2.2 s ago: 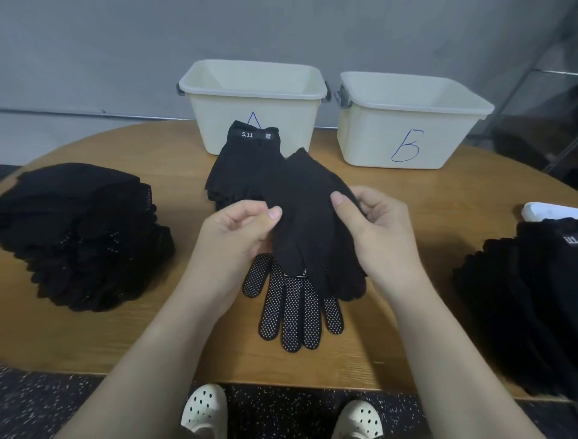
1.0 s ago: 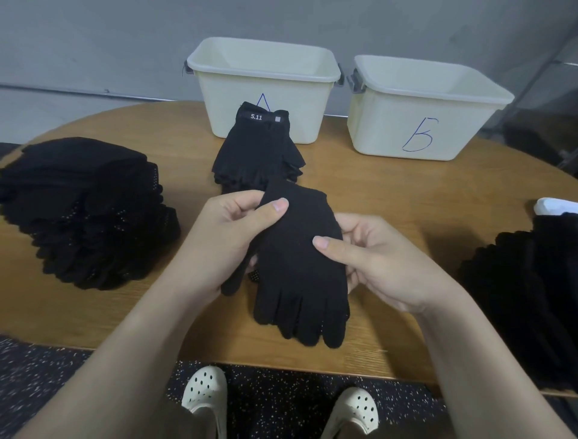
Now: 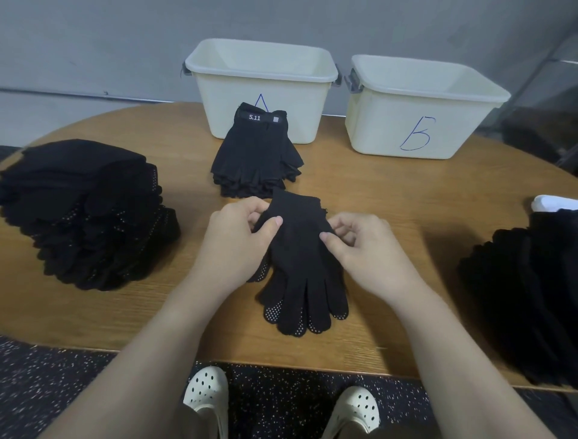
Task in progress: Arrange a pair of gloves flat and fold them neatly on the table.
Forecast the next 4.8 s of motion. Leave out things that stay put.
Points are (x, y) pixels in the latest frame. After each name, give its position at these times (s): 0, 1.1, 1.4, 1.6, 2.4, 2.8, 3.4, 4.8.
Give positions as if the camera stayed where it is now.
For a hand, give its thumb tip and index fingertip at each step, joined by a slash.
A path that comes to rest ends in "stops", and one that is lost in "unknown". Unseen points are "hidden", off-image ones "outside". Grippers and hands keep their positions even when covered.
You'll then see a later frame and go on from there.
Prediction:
black knit glove: (301, 260) (307, 263) (305, 264) (304, 264) (307, 268) (306, 269) (298, 265) (315, 268)
left hand: (278, 215)/(278, 213) (277, 217)/(278, 217) (277, 219)/(272, 225) (278, 221)/(277, 219) (278, 225)/(274, 228) (272, 243)/(271, 228) (278, 243)/(291, 220) (301, 258)/(306, 221)
right hand: (324, 233)/(321, 241) (328, 218)/(330, 228) (330, 222)/(334, 236) (322, 219)/(329, 230) (330, 224)/(333, 229) (330, 223)/(333, 229) (303, 259)/(305, 256) (315, 339)/(311, 321)

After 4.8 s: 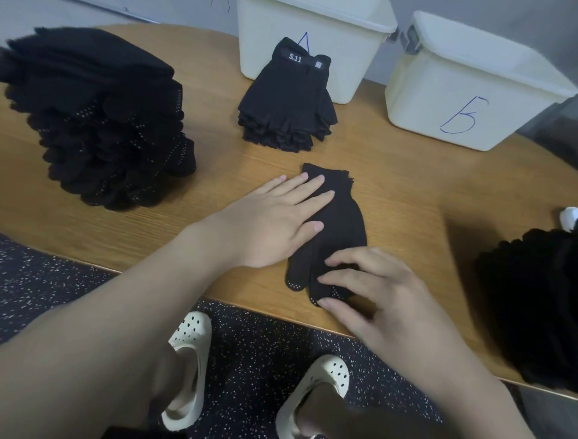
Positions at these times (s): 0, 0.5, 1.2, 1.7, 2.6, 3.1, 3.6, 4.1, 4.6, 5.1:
black knit glove: (334, 231) (334, 232) (338, 239) (340, 233) (338, 244) (303, 220) (291, 208) (315, 221) (319, 222) (344, 229)
left hand: (321, 219)/(331, 183) (318, 214)/(330, 183) (342, 218)/(351, 187) (351, 242)/(352, 188) (338, 211)/(348, 179) (272, 202)/(285, 185) (254, 195)/(272, 174) (268, 188)/(271, 189) (283, 194)/(262, 187) (327, 199)/(333, 162)
right hand: (324, 300)/(321, 282) (325, 304)/(322, 297) (351, 298)/(344, 296) (377, 294)/(368, 272) (357, 258)/(358, 232) (343, 220)/(334, 194) (285, 215)/(311, 180) (354, 248)/(376, 210) (362, 242)/(359, 208) (364, 242)/(368, 211)

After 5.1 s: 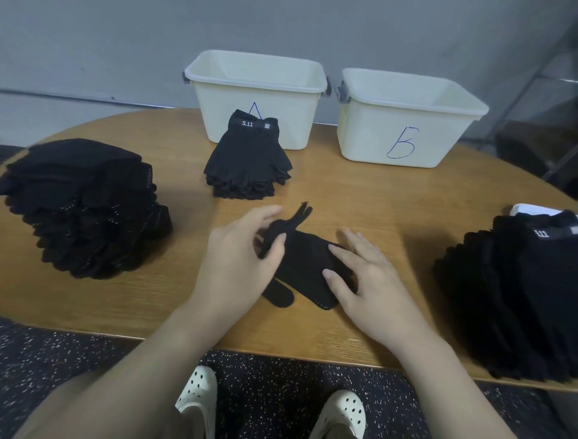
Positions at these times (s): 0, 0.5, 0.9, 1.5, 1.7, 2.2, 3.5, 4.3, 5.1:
black knit glove: (304, 261) (322, 257) (317, 267) (313, 265) (306, 271) (305, 278) (248, 141) (113, 102) (126, 178)
left hand: (282, 237)/(281, 206) (317, 275)/(320, 258) (302, 234)/(314, 223) (312, 270)/(300, 224) (289, 252)/(282, 224) (292, 262)/(277, 261) (229, 117)/(234, 111) (1, 30)/(30, 34) (24, 127)/(16, 141)
right hand: (325, 269)/(328, 240) (326, 271)/(336, 239) (346, 278)/(332, 238) (335, 271)/(332, 260) (322, 244)/(327, 232) (292, 249)/(308, 236) (256, 128)/(252, 123) (80, 63)/(68, 70) (89, 137)/(115, 173)

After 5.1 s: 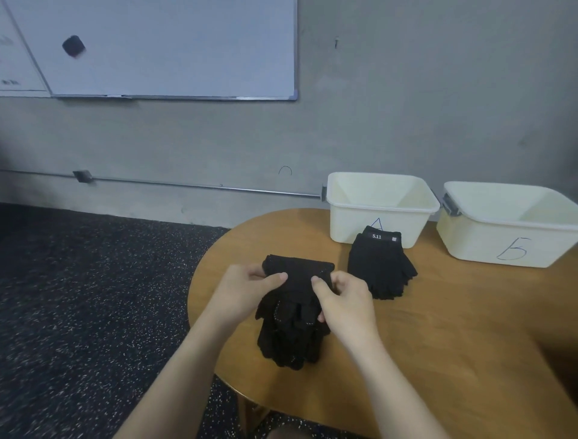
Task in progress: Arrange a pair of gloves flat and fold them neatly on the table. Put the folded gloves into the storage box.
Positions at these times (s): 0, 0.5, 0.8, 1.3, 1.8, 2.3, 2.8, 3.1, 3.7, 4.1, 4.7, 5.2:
black knit glove: (297, 283) (298, 292) (292, 294) (293, 300) (305, 297) stops
white storage box marked B: (510, 224) (510, 224) (510, 224) (510, 224) (510, 224) (510, 224) (505, 224) (528, 213) (502, 257) (477, 383) (473, 376) (473, 376)
left hand: (283, 271)/(280, 281) (289, 266)/(294, 246) (286, 289)/(284, 264) (286, 293)/(282, 269) (394, 212)/(377, 187) (500, 235)/(488, 197) (489, 236)/(476, 221) (499, 228)/(479, 218) (471, 283)/(430, 271) (448, 438)/(404, 426) (316, 314)/(302, 282) (284, 266)/(282, 248)
right hand: (317, 276)/(328, 299) (311, 275)/(312, 254) (301, 298)/(298, 270) (301, 305)/(298, 277) (477, 245)/(462, 233) outside/(568, 205) (550, 236)/(551, 236) outside outside outside (484, 384)/(473, 350) (336, 278)/(339, 279)

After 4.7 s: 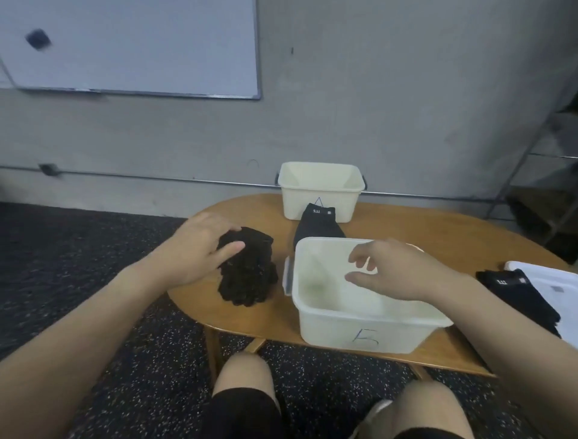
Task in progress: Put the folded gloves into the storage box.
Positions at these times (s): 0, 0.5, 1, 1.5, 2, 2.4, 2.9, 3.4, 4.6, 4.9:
stack of folded black gloves: (247, 257) (247, 257) (242, 254) (240, 255) (239, 257) (233, 241) (273, 207) (354, 236) (388, 302) (385, 305)
left hand: (243, 242)/(240, 229) (233, 226)/(234, 216) (240, 244)/(243, 238) (241, 248)/(240, 240) (241, 250)/(240, 234) (232, 236)/(230, 226) (272, 214)/(276, 189) (350, 241)/(355, 217) (390, 297)/(398, 288) (395, 296)/(383, 287)
right hand: (344, 278)/(347, 265) (267, 229)/(272, 232) (243, 248)/(250, 234) (242, 251)/(248, 239) (241, 253)/(251, 244) (232, 240)/(235, 226) (279, 212)/(285, 206) (359, 248)/(363, 235) (399, 295)/(409, 249) (399, 295)/(407, 251)

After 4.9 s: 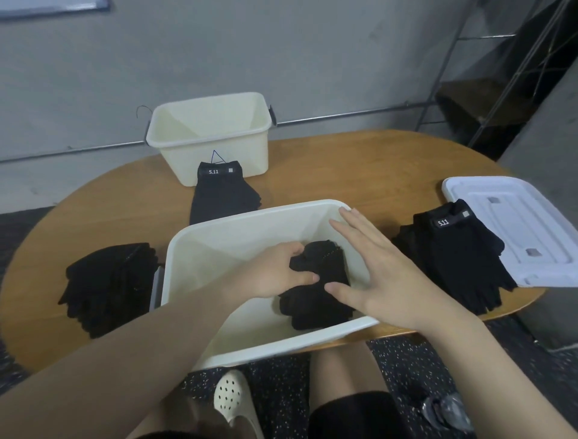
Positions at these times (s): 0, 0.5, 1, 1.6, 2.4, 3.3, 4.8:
stack of folded black gloves: (316, 285) (305, 297) stops
stack of folded black gloves: (108, 284) (108, 284) (108, 284) (108, 284) (107, 288) (75, 257) (235, 306)
left hand: (324, 276)/(314, 258) (287, 260)/(286, 242) (36, 248)/(44, 250) (95, 269)/(103, 242) (104, 277)/(99, 267) (94, 269)/(77, 245) (206, 303)/(180, 233)
right hand: (326, 284)/(330, 216) (323, 281)/(328, 217) (150, 251)/(166, 217) (101, 257)/(117, 227) (109, 275)/(119, 263) (110, 253)/(96, 215) (228, 294)/(220, 270)

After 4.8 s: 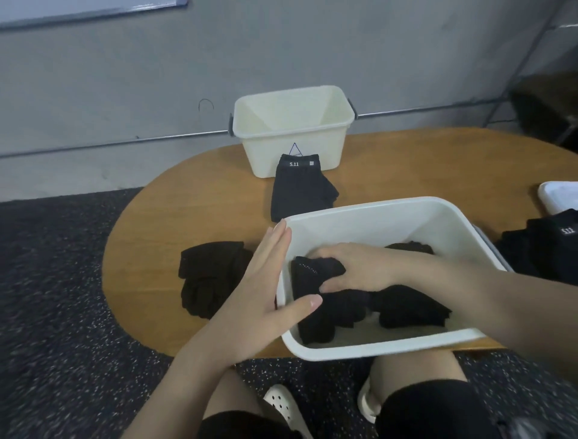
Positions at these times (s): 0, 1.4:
stack of folded black gloves: (325, 299) (320, 310)
left hand: (319, 293)/(291, 222) (188, 269)/(197, 259)
right hand: (317, 286)/(304, 262) (256, 224)/(255, 221)

